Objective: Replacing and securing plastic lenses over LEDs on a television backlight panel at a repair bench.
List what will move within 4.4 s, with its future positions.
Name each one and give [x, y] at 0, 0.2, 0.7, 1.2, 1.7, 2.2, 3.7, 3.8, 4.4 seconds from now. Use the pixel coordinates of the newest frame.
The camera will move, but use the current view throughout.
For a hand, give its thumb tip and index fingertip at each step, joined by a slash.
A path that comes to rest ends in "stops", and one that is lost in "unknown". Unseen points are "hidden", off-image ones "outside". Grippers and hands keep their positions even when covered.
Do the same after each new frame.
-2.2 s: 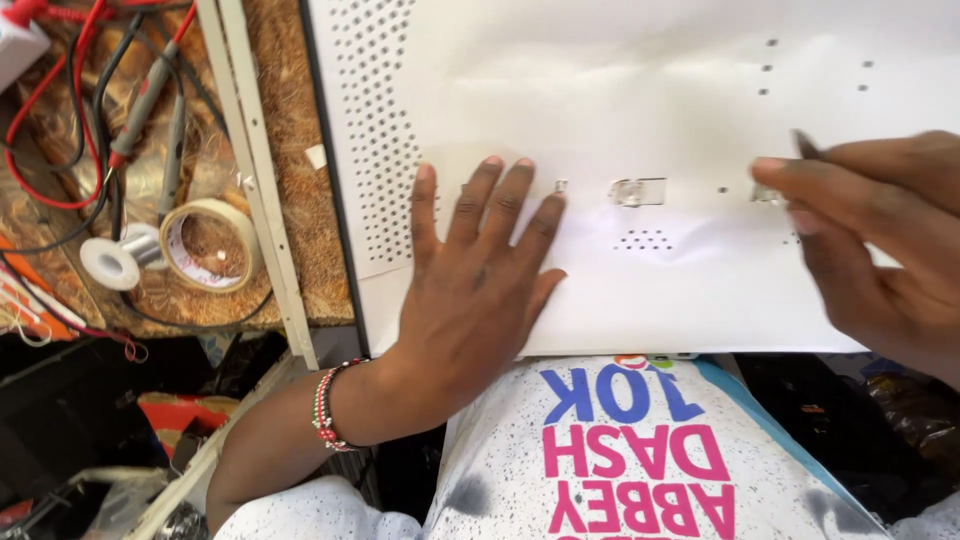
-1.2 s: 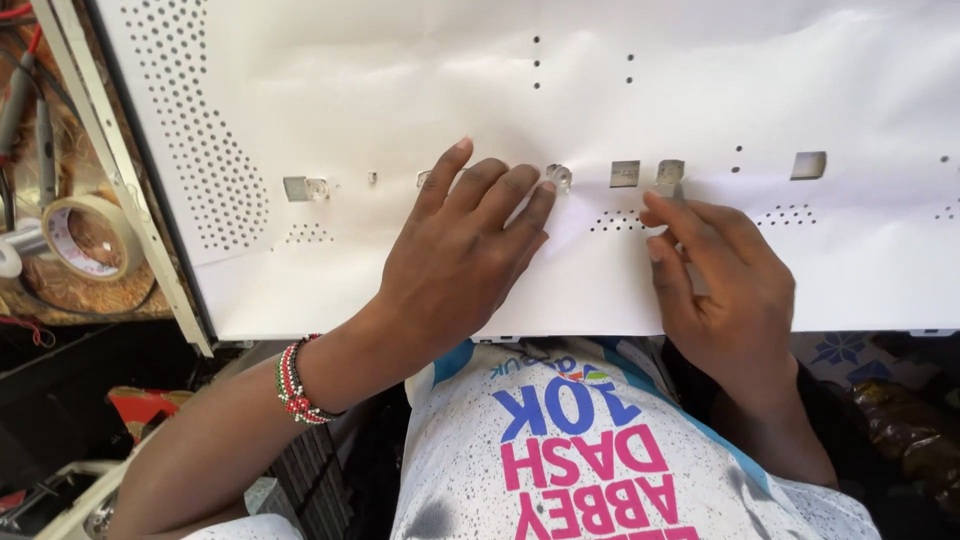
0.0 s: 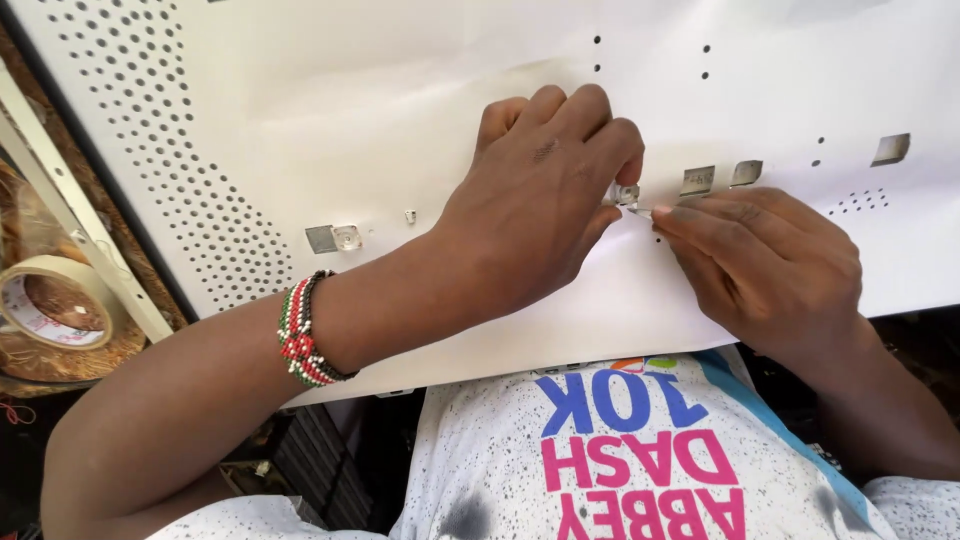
small metal blade: [642, 213] [630, 210] [643, 203] [644, 201] [647, 199] [646, 200] hidden hidden [646, 181]
left hand: [605, 214]/[618, 181] [599, 214]/[609, 181] [616, 225]/[621, 176] [616, 215]/[620, 171] [620, 217]/[623, 170] [619, 219]/[619, 169] [618, 222]/[615, 162] [620, 220]/[616, 163] [627, 224]/[626, 164]
right hand: [664, 223]/[661, 213] [646, 222]/[648, 212] [669, 208]/[670, 201] [667, 213]/[660, 197] [661, 219]/[661, 200] [668, 217]/[664, 207] [655, 185]/[647, 181] [653, 196]/[646, 180] [675, 190]/[666, 181]

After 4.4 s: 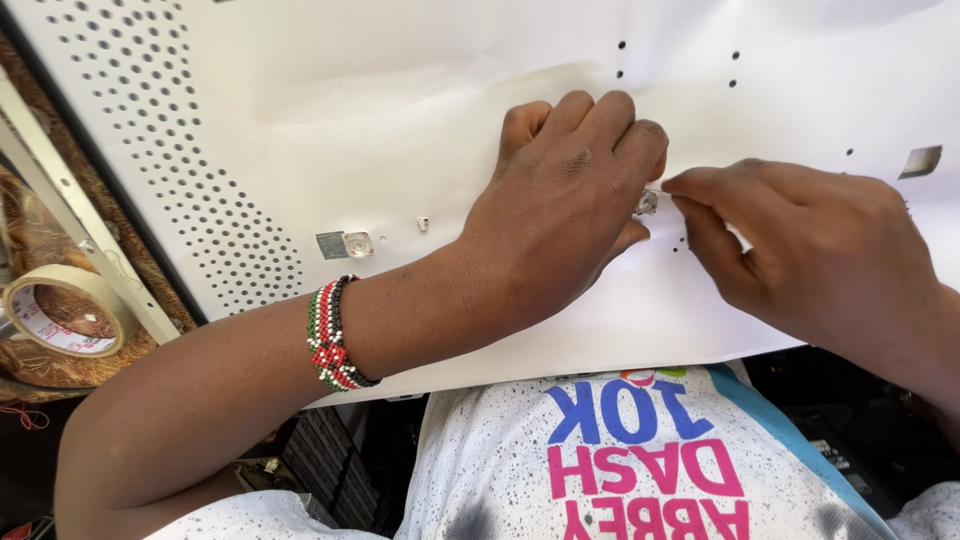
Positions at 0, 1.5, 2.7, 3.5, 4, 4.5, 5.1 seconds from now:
small metal blade: [660, 191] hidden hidden [692, 181] [679, 177] [672, 172] [696, 178]
left hand: [639, 233]/[640, 175] [684, 220]/[621, 200] [685, 213]/[636, 162] [641, 213]/[621, 167] stops

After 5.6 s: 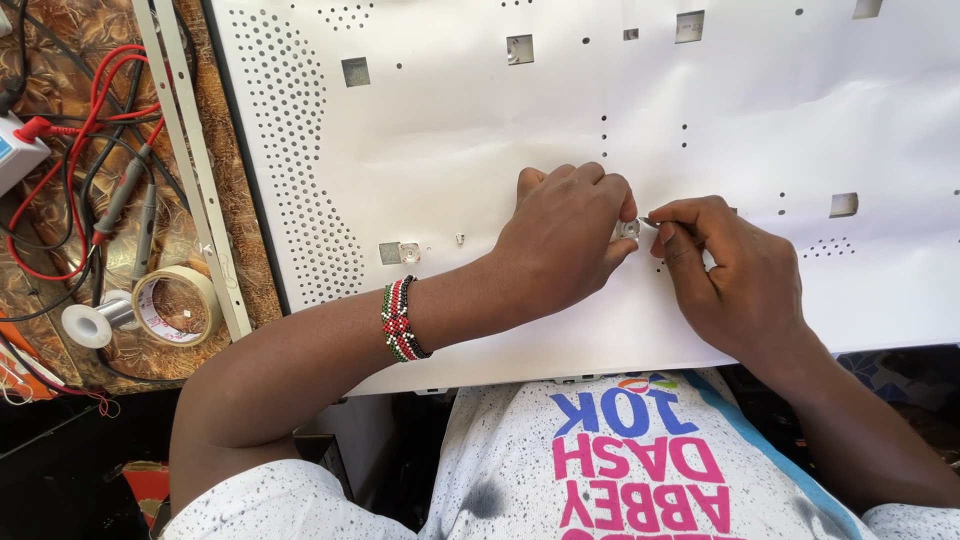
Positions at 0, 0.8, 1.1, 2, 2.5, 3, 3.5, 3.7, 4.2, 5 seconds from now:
small metal blade: [651, 224] [655, 227] [652, 230] [673, 210] [671, 213] [664, 218] [657, 225] stops
left hand: [631, 243]/[621, 223] [631, 214]/[620, 230] [634, 213]/[622, 226] [629, 221]/[623, 232] [640, 222]/[616, 229] [631, 245]/[636, 221] [627, 250]/[633, 226] [625, 247]/[632, 221] [628, 249]/[637, 210] [629, 246]/[637, 209]
right hand: [674, 226]/[660, 219] [664, 233]/[666, 223] [667, 236]/[667, 228] [696, 211]/[681, 199] [691, 215]/[677, 197] [676, 218]/[669, 205] [673, 220]/[661, 215] [667, 224]/[656, 222] [675, 231]/[660, 229] [670, 232]/[665, 229]

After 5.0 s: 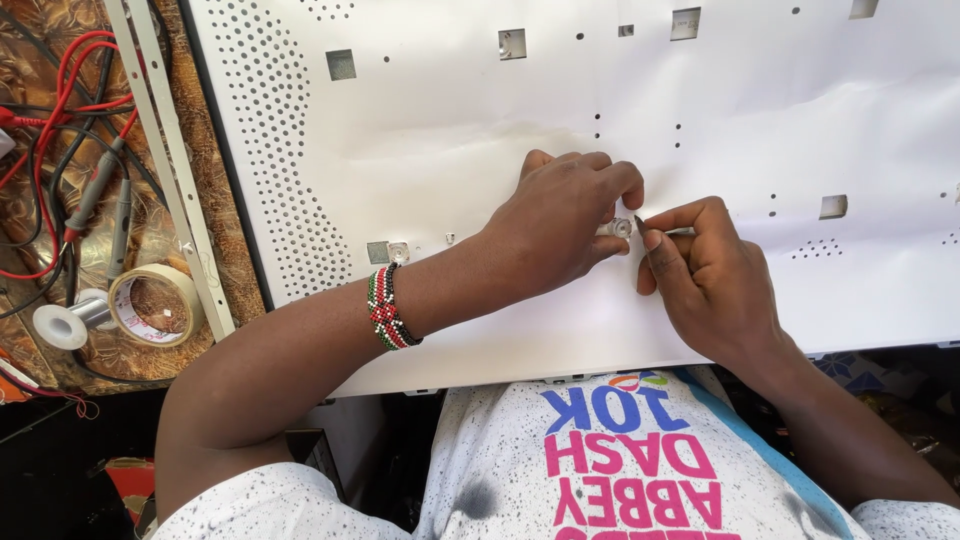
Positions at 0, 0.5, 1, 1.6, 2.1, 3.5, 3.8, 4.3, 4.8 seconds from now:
left hand: [617, 245]/[626, 207] [619, 245]/[626, 210] [620, 239]/[618, 224] [622, 215]/[629, 214] [621, 215]/[624, 215] [623, 209]/[620, 220] [623, 209]/[621, 217] [629, 209]/[618, 216] [637, 205]/[623, 214]
right hand: [659, 232]/[653, 228] [658, 236]/[653, 233] [671, 229]/[656, 224] [673, 226]/[660, 224] [668, 226]/[658, 226] [666, 240]/[659, 234] [658, 253]/[646, 237] [653, 253]/[649, 236] [671, 226]/[665, 221]

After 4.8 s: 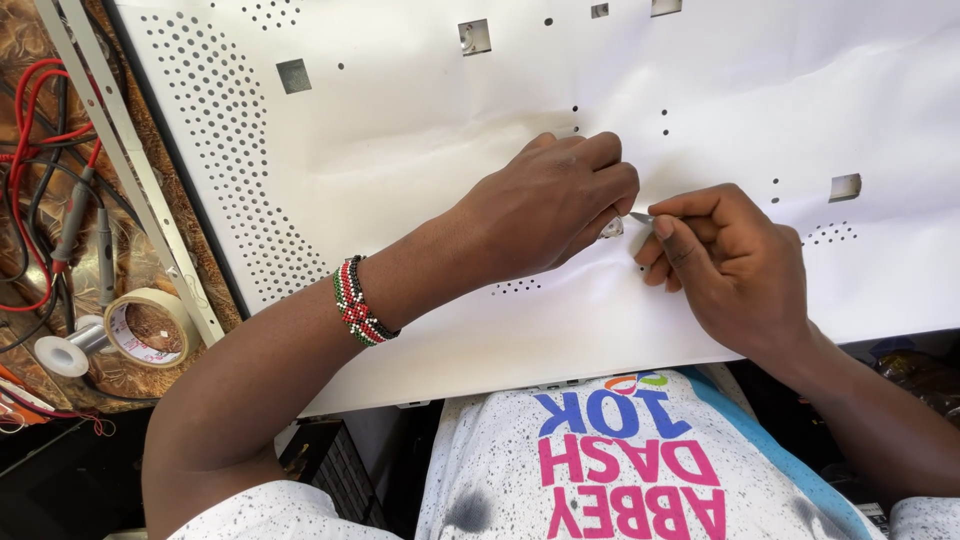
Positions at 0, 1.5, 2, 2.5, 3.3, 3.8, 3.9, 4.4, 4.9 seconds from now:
small metal blade: [643, 219] [633, 227] hidden hidden [639, 239] [642, 208] hidden hidden hidden
left hand: [624, 201]/[610, 211] [617, 204]/[605, 215] [606, 159]/[617, 155] [371, 192]/[375, 184] [510, 358]/[490, 270] [607, 333]/[554, 247] [601, 332]/[553, 246] [522, 329]/[459, 260] [519, 333]/[476, 270]
right hand: [661, 222]/[656, 216] [653, 227]/[642, 231] [701, 237]/[657, 224] [704, 244]/[659, 221] [621, 261]/[614, 244] [602, 247]/[613, 224] [576, 263]/[574, 232] [516, 266]/[510, 261] [575, 258]/[552, 255]

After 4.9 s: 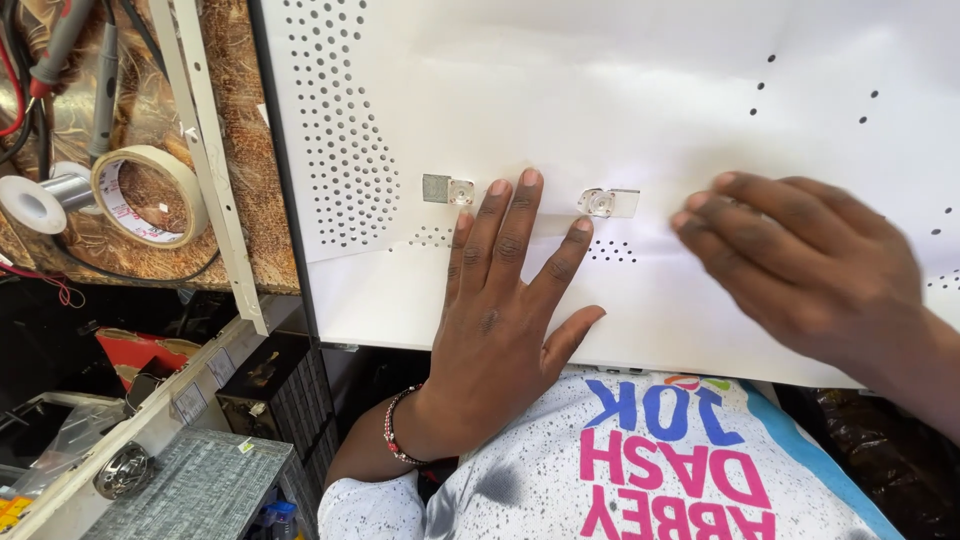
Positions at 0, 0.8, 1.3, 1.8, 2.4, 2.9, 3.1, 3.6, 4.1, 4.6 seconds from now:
small metal blade: hidden [787, 182] hidden hidden hidden hidden hidden hidden [950, 101] [923, 60]
left hand: [604, 302]/[589, 219] [608, 300]/[556, 205] [696, 324]/[727, 221] [698, 318]/[743, 224] [697, 326]/[739, 226] [697, 327]/[738, 226] [695, 326]/[739, 224] [697, 328]/[737, 222] [683, 300]/[701, 194] [624, 309]/[590, 196]
right hand: [697, 234]/[677, 223] [733, 220]/[756, 202] [757, 229]/[776, 220] [781, 240]/[758, 234] [781, 240]/[755, 230] [774, 242]/[758, 230] [774, 237]/[761, 229] [743, 229]/[776, 192] [847, 153]/[883, 114] [881, 50]/[858, 16]

